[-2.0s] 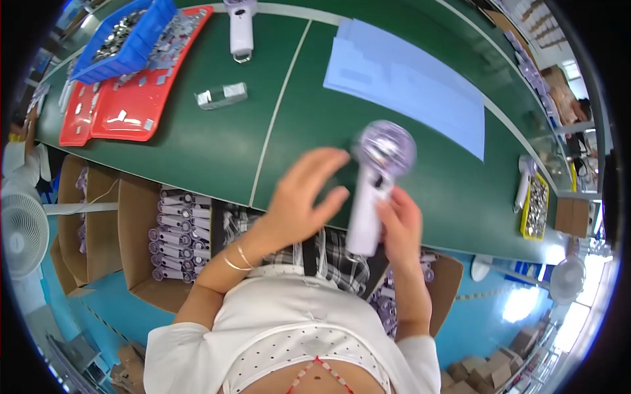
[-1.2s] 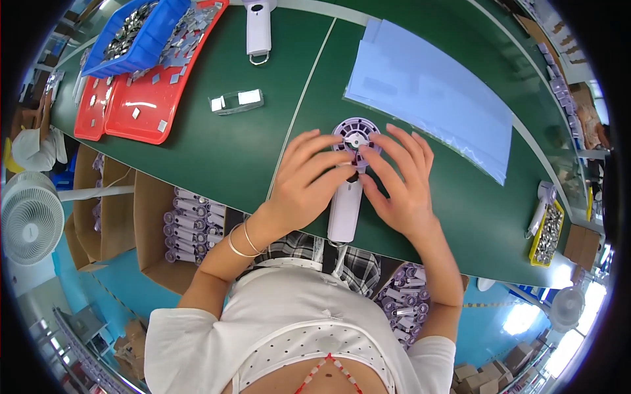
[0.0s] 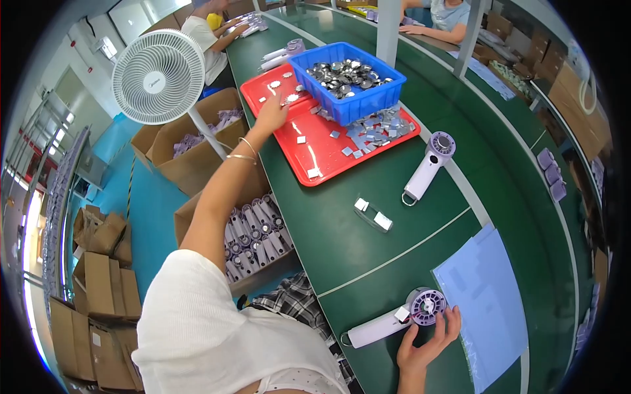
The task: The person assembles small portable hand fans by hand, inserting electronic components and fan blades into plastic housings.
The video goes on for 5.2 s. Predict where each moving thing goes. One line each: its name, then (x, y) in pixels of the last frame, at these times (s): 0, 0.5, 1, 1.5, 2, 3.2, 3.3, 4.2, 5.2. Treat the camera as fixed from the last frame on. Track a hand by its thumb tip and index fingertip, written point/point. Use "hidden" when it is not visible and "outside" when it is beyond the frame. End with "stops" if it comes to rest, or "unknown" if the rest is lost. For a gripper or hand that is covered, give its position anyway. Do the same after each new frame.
round spiked silver heat sink: (292, 98) (349, 131) (441, 313) (445, 327) (456, 333) (424, 315) stops
left hand: (286, 107)/(281, 91) (344, 135)/(353, 116) (444, 301)/(476, 293) (393, 328)/(451, 295) (393, 327)/(450, 295) (396, 325)/(452, 293) (395, 326)/(451, 294) stops
right hand: (418, 326)/(440, 313) (439, 336)/(460, 325) (451, 311)/(464, 297) (452, 330)/(463, 323) (459, 333)/(472, 329) (423, 321)/(433, 310) (422, 321)/(433, 310) (424, 320)/(434, 313) (421, 319)/(435, 304)

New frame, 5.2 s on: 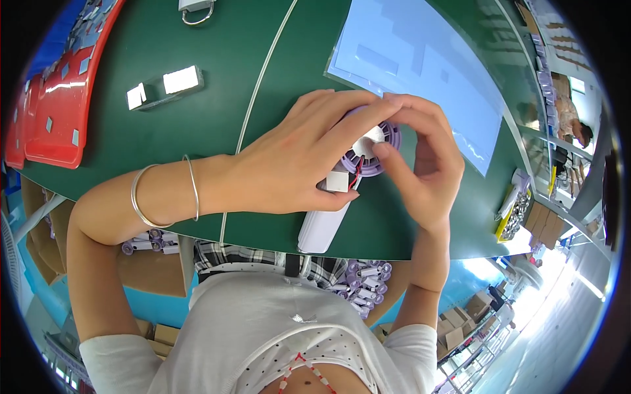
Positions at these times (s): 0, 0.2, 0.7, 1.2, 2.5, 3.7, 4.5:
lilac handheld fan: (340, 185) (338, 186) (348, 174) (351, 169) (347, 176) hidden (347, 175)
round spiked silver heat sink: (368, 144) (363, 144) (370, 131) (374, 127) (378, 132) hidden (375, 132)
small blue square pad: hidden hidden hidden hidden (370, 144) (372, 136) (374, 130)
white square wired chip: (337, 181) (335, 183) (342, 171) (348, 163) (342, 171) hidden (342, 171)
left hand: (340, 186)/(392, 106) (338, 185)/(386, 106) (349, 184)/(376, 81) (358, 168)/(379, 81) (346, 185)/(379, 92) unknown
right hand: (367, 152)/(373, 122) (388, 134)/(404, 104) (387, 44)/(396, 27) (394, 34)/(397, 32) (376, 143)/(393, 130) (388, 139)/(400, 131) (381, 134)/(394, 125)

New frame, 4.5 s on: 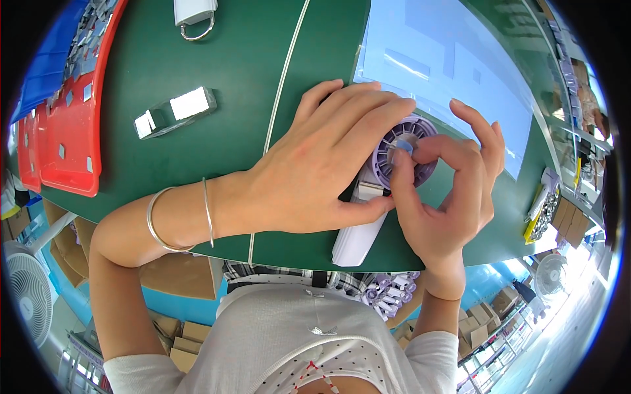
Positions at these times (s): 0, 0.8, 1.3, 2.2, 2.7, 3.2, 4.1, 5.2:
square metal plate: hidden (148, 122) hidden hidden (300, 137) (443, 154) (408, 146) (394, 157)
left hand: (369, 195)/(408, 106) (155, 127)/(146, 111) (160, 113)/(154, 95) (178, 119)/(165, 115) (284, 153)/(291, 127) (429, 160)/(446, 104) (382, 186)/(416, 105) (378, 192)/(408, 109)
right hand: (411, 150)/(425, 143) (464, 164)/(472, 152) (453, 169)/(459, 158) (443, 169)/(447, 165) (411, 206)/(432, 202) (428, 162)/(467, 146) (402, 166)/(412, 139) (410, 159)/(423, 127)

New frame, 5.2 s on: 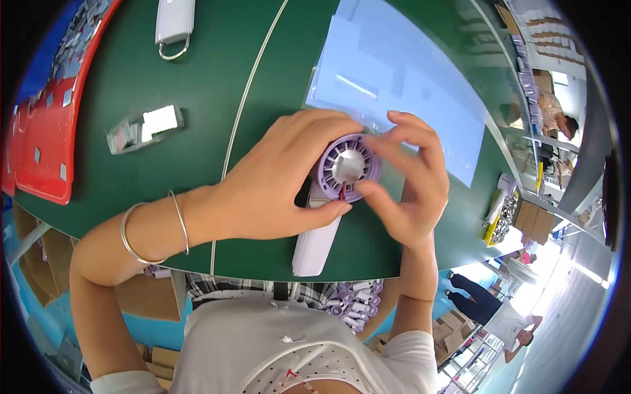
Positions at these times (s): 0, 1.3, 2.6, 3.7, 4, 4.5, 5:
lilac handheld fan: (327, 202) (282, 182) (334, 205) (336, 206) (337, 205) (338, 205) (336, 197)
round spiked silver heat sink: (348, 165) (302, 135) (357, 162) stops
square metal plate: (347, 169) (299, 134) hidden (353, 167) (354, 165) (355, 165) hidden
left hand: (333, 202)/(360, 126) (293, 141)/(304, 96) (335, 205)/(365, 122) (334, 204)/(366, 126) (334, 202)/(366, 125) (335, 202)/(367, 128) (345, 202)/(362, 119)
right hand: (362, 172)/(374, 142) (355, 68)/(363, 52) (363, 173)/(380, 160) (367, 170)/(388, 156) (369, 168)/(389, 153) (369, 171)/(390, 155) (415, 159)/(432, 142)

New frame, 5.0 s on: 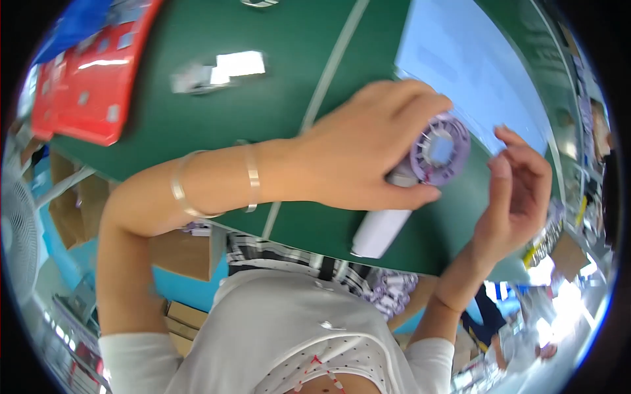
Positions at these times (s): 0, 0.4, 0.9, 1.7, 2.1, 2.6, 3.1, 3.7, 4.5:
lilac handheld fan: (408, 184) (407, 183) (407, 183) (407, 183) (406, 182) (405, 186) (405, 180) (395, 191) hidden
round spiked silver heat sink: (439, 149) (452, 159) (452, 159) (452, 159) hidden hidden hidden hidden hidden
white square wired chip: (402, 180) (410, 192) (421, 195) (464, 174) (459, 169) (458, 167) (449, 164) (429, 161) hidden
left hand: (420, 190)/(451, 109) (322, 94)/(345, 51) (408, 195)/(422, 165) (419, 156)/(432, 145) (430, 171)/(432, 155) (429, 172)/(433, 155) (413, 160)/(420, 141) (362, 120)/(364, 112) (459, 172)/(449, 152)
right hand: (491, 160)/(508, 146) (469, 172)/(480, 162) (424, 195)/(434, 183) (463, 170)/(465, 156) (459, 165)/(461, 146) (454, 166)/(462, 152) (441, 163)/(451, 149) (400, 155)/(415, 154) unknown

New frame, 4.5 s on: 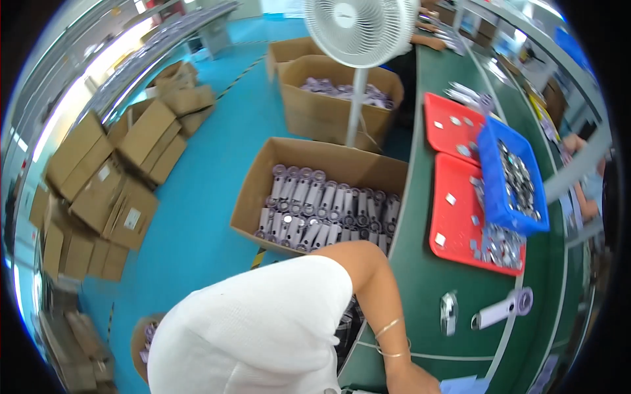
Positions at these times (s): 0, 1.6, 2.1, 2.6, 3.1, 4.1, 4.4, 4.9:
left hand: outside outside outside (406, 393)/(417, 393) outside outside stops

